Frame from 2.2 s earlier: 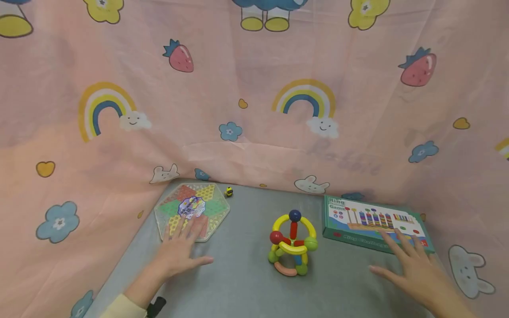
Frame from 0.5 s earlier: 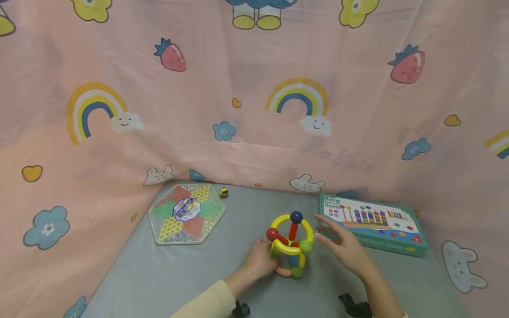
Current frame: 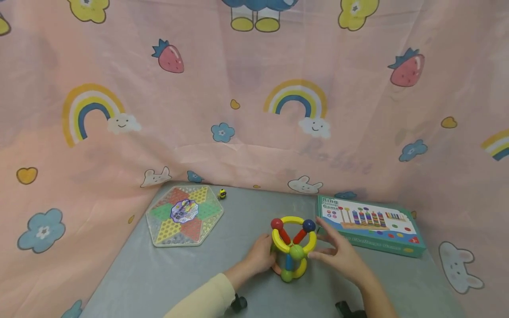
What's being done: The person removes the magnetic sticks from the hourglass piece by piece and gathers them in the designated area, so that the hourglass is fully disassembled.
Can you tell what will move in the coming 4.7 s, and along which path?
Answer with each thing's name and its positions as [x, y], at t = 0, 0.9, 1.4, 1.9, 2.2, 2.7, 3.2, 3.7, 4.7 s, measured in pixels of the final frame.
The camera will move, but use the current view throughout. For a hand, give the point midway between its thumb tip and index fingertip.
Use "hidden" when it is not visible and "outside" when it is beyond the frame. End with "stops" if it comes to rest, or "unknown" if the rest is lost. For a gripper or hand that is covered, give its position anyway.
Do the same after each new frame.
yellow curved magnetic stick: [279, 244] [280, 239] [280, 239] [281, 239] [281, 239] [281, 239] [280, 238] [277, 237] [230, 238]
red magnetic ball: [277, 224] [281, 221] [282, 222] [286, 218] stops
left hand: [284, 248] [284, 226] [290, 232] [293, 236] [293, 235] [294, 236] [296, 237] [291, 234] [244, 237]

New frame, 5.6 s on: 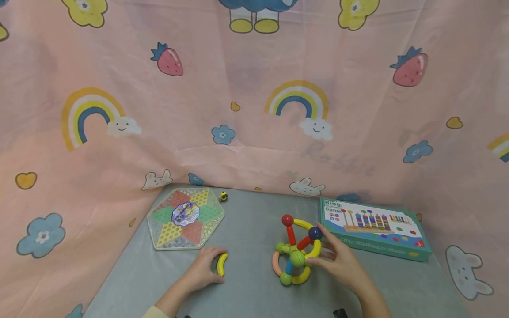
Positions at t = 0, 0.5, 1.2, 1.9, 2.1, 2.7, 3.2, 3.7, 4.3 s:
red magnetic ball: [287, 220] [287, 220] [286, 221] [284, 226] [283, 225] [280, 224] [276, 221] [260, 216] [244, 220]
left hand: [234, 265] [262, 241] [296, 220] [297, 228] [296, 228] [294, 226] [289, 223] [270, 215] [254, 218]

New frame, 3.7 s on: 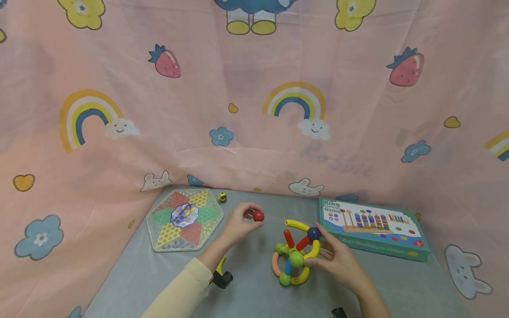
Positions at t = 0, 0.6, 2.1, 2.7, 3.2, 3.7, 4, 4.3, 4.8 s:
red magnetic ball: [258, 216] [243, 221] [237, 229] stops
yellow curved magnetic stick: [297, 224] [298, 225] [299, 225] [296, 225] [290, 228] stops
dark blue magnetic ball: [314, 234] [315, 234] [315, 235] [313, 234] [308, 230] [304, 226] stops
left hand: [269, 215] [253, 219] [275, 240] [291, 259] [295, 267] [298, 266] [296, 261] [287, 230] [297, 232]
right hand: [315, 237] [316, 238] [317, 238] [317, 236] [315, 231] [316, 225] stops

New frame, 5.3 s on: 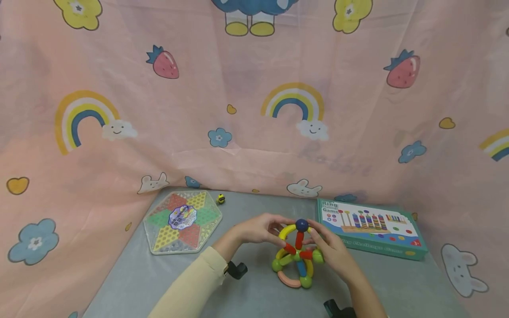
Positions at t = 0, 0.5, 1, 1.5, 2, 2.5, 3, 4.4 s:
yellow curved magnetic stick: [286, 230] [280, 229] [261, 225] [237, 246] [226, 263] stops
left hand: [298, 234] [292, 230] [276, 225] [252, 246] [240, 264] [235, 266] [237, 267] [289, 267]

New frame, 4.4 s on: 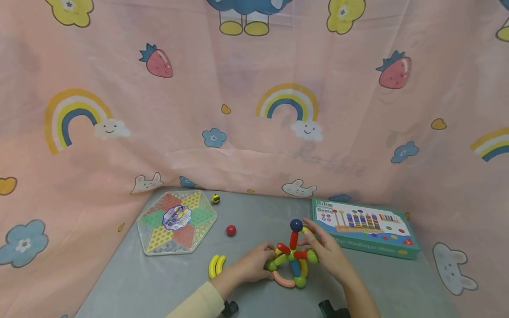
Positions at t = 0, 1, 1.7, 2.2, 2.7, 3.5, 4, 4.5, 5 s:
dark blue magnetic ball: [296, 225] [293, 227] [292, 226] [292, 226] [291, 226] [291, 228] [286, 228] [279, 231] [279, 233]
left hand: [284, 267] [289, 268] [289, 269] [292, 274] [289, 274] [292, 267] [294, 266] [296, 265] [284, 233]

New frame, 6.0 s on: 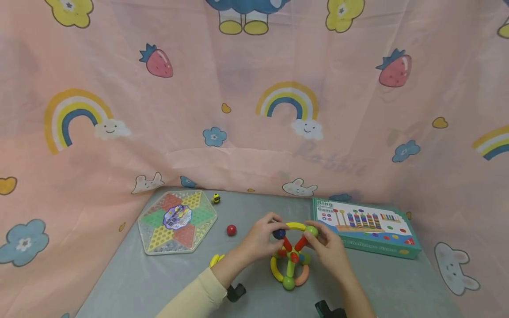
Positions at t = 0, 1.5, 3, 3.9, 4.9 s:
dark blue magnetic ball: [279, 232] [277, 231] [242, 222] [240, 229] [241, 230]
left hand: [294, 235] [292, 232] [254, 223] [254, 229] [284, 258]

